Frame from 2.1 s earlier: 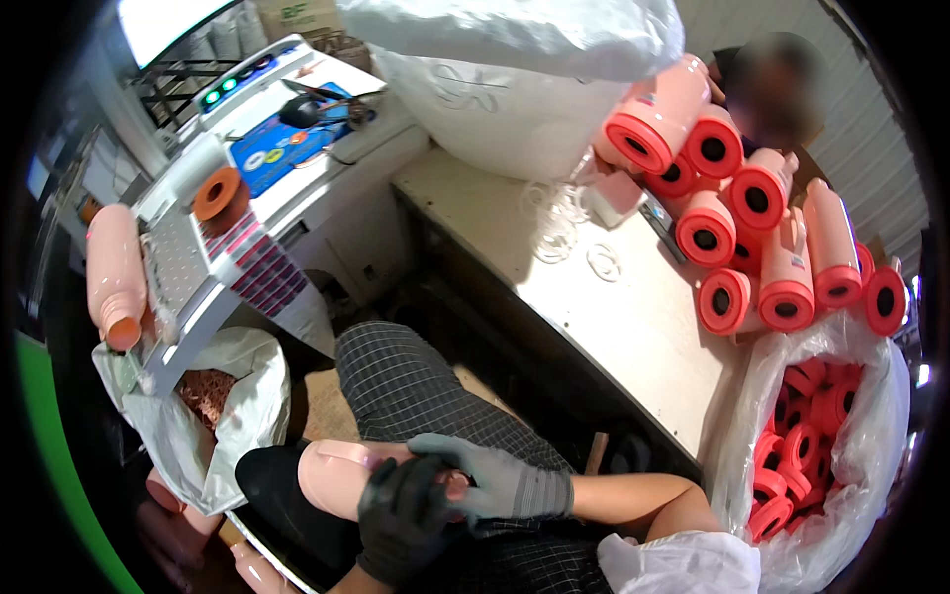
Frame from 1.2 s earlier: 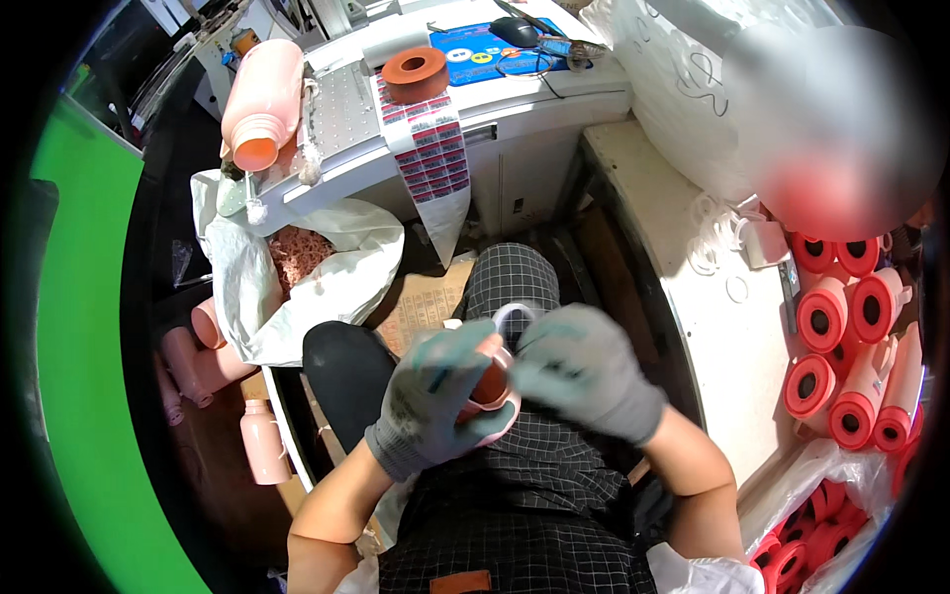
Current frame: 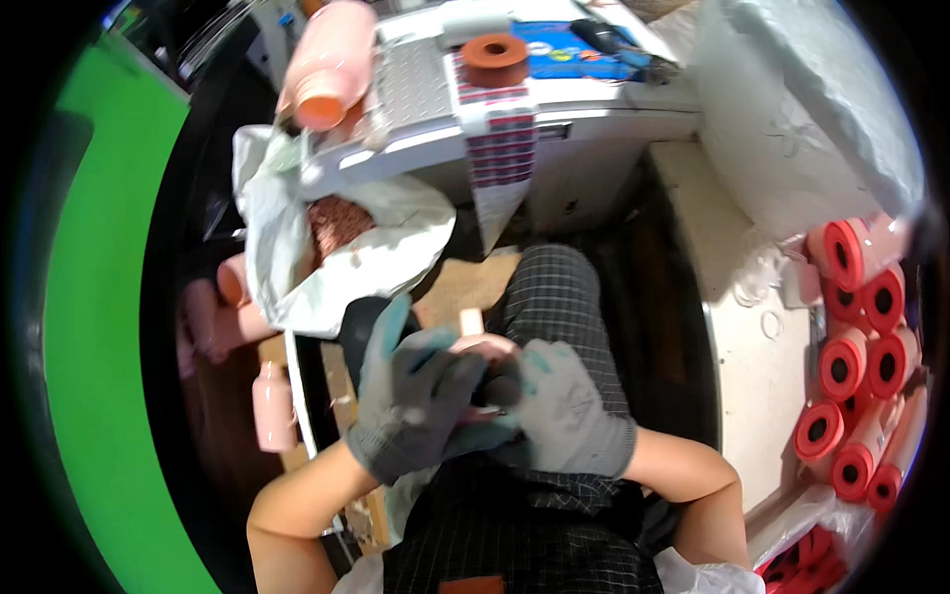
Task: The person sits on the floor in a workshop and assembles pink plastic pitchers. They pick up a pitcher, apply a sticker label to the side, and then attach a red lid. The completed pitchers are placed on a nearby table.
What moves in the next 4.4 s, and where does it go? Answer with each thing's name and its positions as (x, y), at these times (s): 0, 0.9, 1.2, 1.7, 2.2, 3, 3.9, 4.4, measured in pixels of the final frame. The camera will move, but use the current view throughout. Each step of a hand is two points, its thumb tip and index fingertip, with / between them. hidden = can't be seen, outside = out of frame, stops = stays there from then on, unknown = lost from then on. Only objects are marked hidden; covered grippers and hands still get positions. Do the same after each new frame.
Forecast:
pink plastic pitcher: (482, 371) (446, 370) (526, 396) (629, 327) (598, 311) (591, 323) (481, 64) (335, 70)
pink plastic pitcher: (330, 62) (330, 62) (330, 62) (330, 62) (330, 62) (330, 62) (300, 238) (359, 439)
small red and grey sticker label: hidden hidden hidden hidden (468, 121) (546, 280) (390, 27) hidden
left hand: (492, 414)/(466, 373) (443, 372)/(438, 356) (523, 373)/(498, 334) (516, 231)/(513, 197) (476, 122)/(464, 110) (532, 284)/(531, 285) (381, 327)/(377, 307) (411, 436)/(402, 394)
right hand: (487, 437)/(479, 399) (426, 403)/(440, 347) (543, 411)/(562, 391) (694, 417)/(672, 368) (613, 420)/(675, 353) (589, 426)/(668, 369) (528, 175)/(566, 63) (334, 136)/(295, 99)

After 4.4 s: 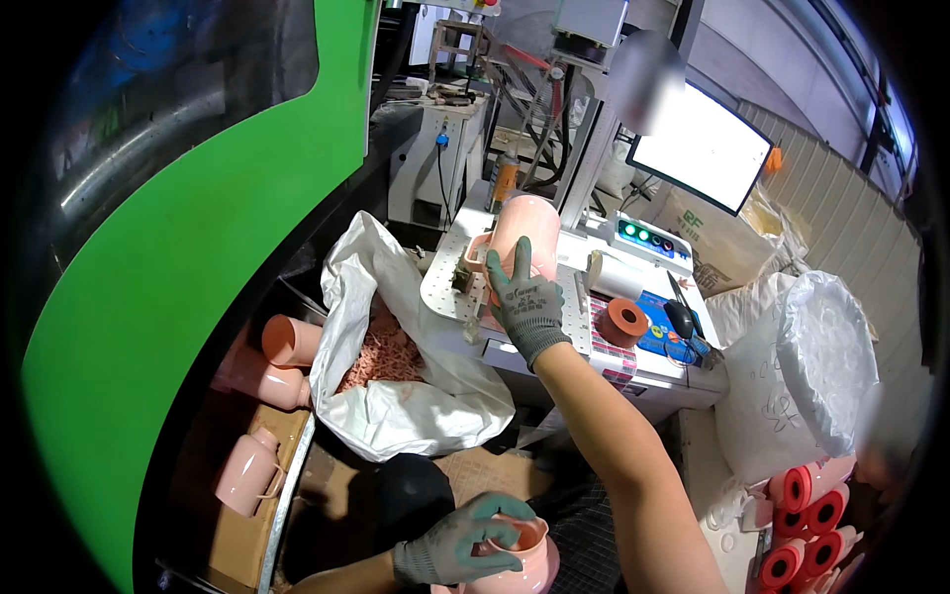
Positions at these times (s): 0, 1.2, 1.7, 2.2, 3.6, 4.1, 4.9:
pink plastic pitcher: (512, 561) (515, 564) (528, 521) (564, 534) (657, 557) (690, 556) (817, 506)
red round lid: hidden hidden (678, 568) (683, 521) (732, 546) (734, 538) (764, 539)
left hand: (523, 569)/(523, 538) (484, 482)/(485, 472) (445, 494)/(443, 470) (462, 513)/(478, 509) (530, 534)/(539, 526) (540, 558)/(539, 540) outside/(711, 543)

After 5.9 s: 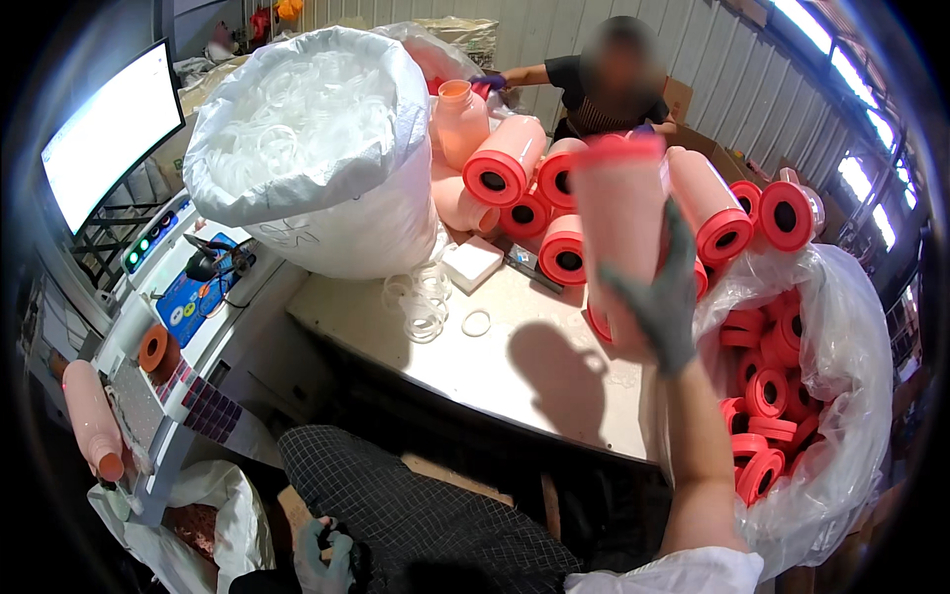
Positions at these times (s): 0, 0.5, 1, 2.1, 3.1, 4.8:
pink plastic pitcher: hidden hidden outside outside (251, 582) (277, 591)
left hand: (346, 538)/(331, 516) (334, 550)/(313, 535) outside outside outside (364, 576)/(310, 555)
right hand: (614, 266)/(673, 205) (591, 189)/(612, 157) unknown

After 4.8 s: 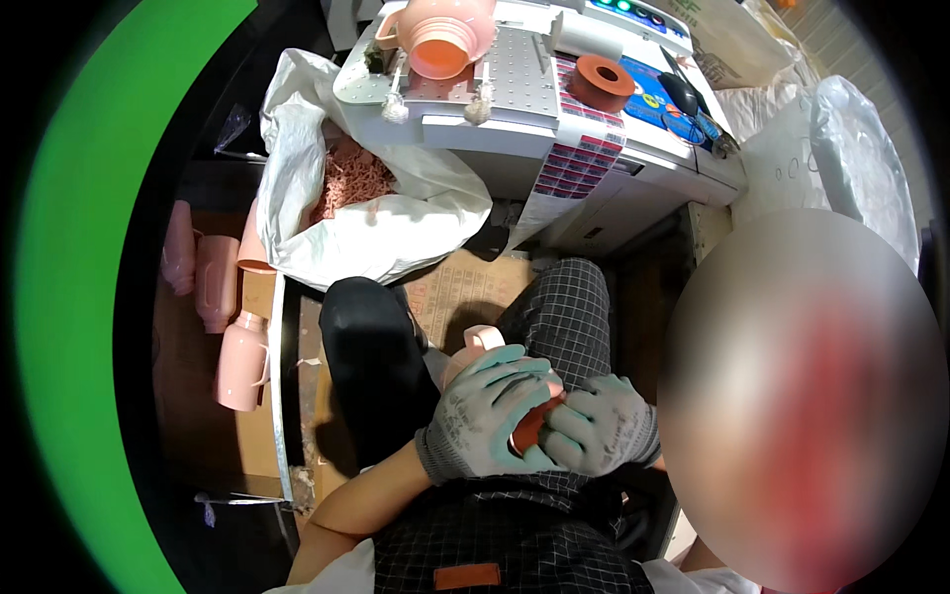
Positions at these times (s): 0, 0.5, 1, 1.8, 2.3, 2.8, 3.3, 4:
pink plastic pitcher: (502, 389) (517, 399) (568, 393) (513, 367) (531, 354) (550, 366) (605, 381) (556, 426)
white sealing ring: hidden hidden (742, 387) (499, 363) hidden hidden hidden hidden
left hand: (557, 449)/(553, 386) (529, 440)/(525, 391) (487, 407)/(509, 346) (507, 411)/(495, 380) (479, 371)/(481, 350) (494, 358)/(489, 350) (528, 307)/(523, 281) (552, 159)/(544, 133)
right hand: (547, 442)/(551, 428) (504, 288)/(521, 242) (733, 380)/(741, 379) (498, 433)/(510, 390) (494, 411)/(498, 388) (499, 411)/(507, 391) (606, 422)/(647, 386) (572, 483)/(592, 410)

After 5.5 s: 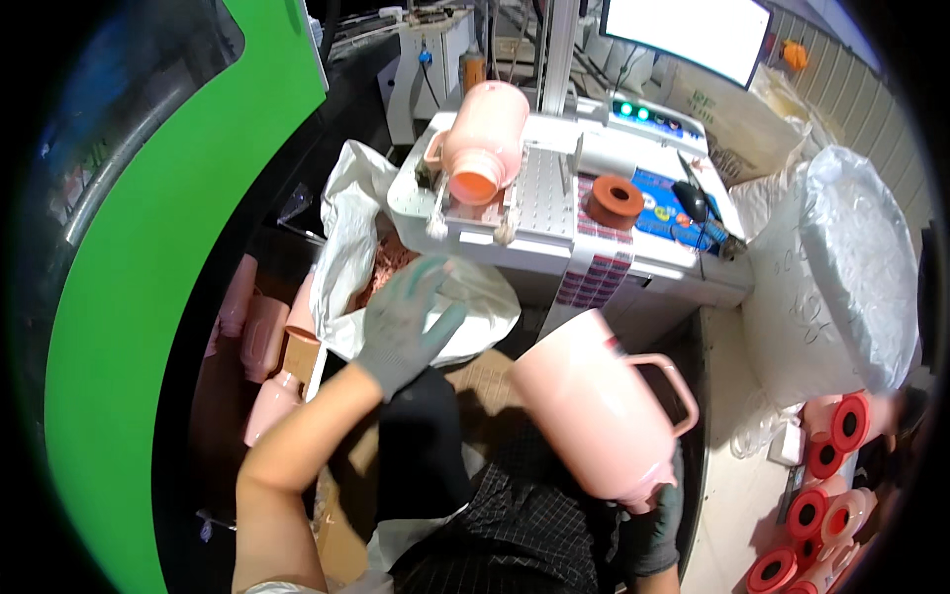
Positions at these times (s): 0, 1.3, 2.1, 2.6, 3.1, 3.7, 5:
pink plastic pitcher: (484, 138) (488, 506) (566, 524) (572, 532) (458, 460) (573, 461) (563, 499)
pink plastic pitcher: (597, 411) (468, 130) (478, 137) stops
red round lid: hidden hidden hidden hidden (675, 475) (728, 466) hidden
small red and grey sticker label: hidden hidden hidden (470, 542) (471, 486) (546, 441) (513, 532)
left hand: (456, 310)/(446, 273) (441, 495)/(467, 434) (529, 454)/(546, 405) (512, 458)/(533, 412) (360, 395)/(366, 380) (430, 419)/(449, 408) (447, 383)/(446, 356)
right hand: (663, 485)/(661, 434) (435, 210)/(443, 165) outside unknown

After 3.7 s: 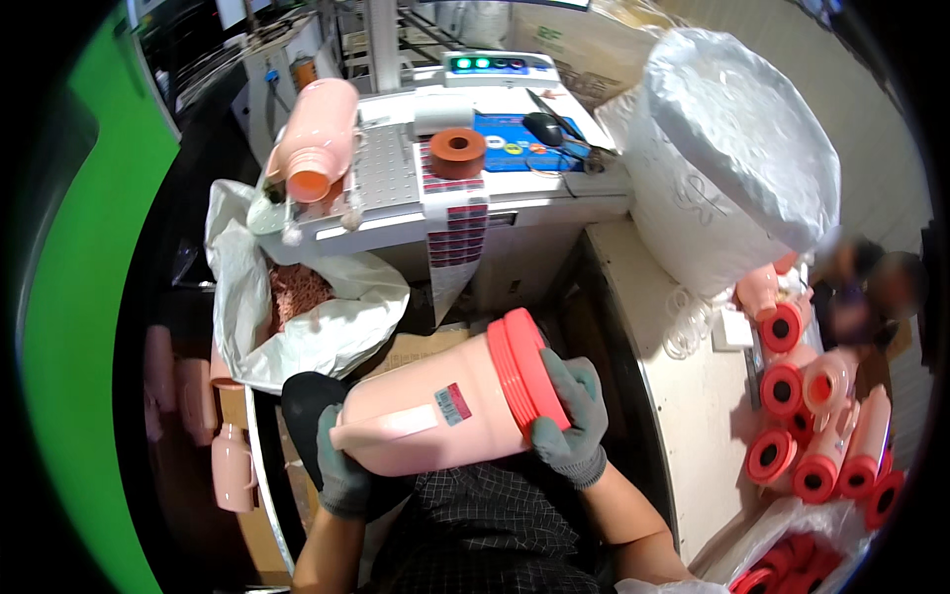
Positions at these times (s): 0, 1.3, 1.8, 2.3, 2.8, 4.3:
pink plastic pitcher: (430, 413) (494, 457) (702, 446) (813, 355) (766, 298) (766, 295)
pink plastic pitcher: (230, 468) (230, 468) (230, 468) (230, 468) (230, 468) (460, 434)
red round lid: (528, 374) (899, 440) (831, 414) (753, 394) (801, 306) (759, 309)
small red and grey sticker label: (451, 404) (475, 503) (554, 433) hidden hidden hidden
left hand: (343, 417)/(360, 402) (348, 378)/(342, 353) (397, 412)/(377, 374) (540, 479)/(524, 396) (300, 449)/(286, 444) (482, 475)/(448, 405)
right hand: (518, 418)/(538, 360) (688, 397)/(629, 342) (635, 443)/(614, 399) (760, 371)/(751, 347) (748, 302)/(759, 292) (472, 468)/(473, 438)

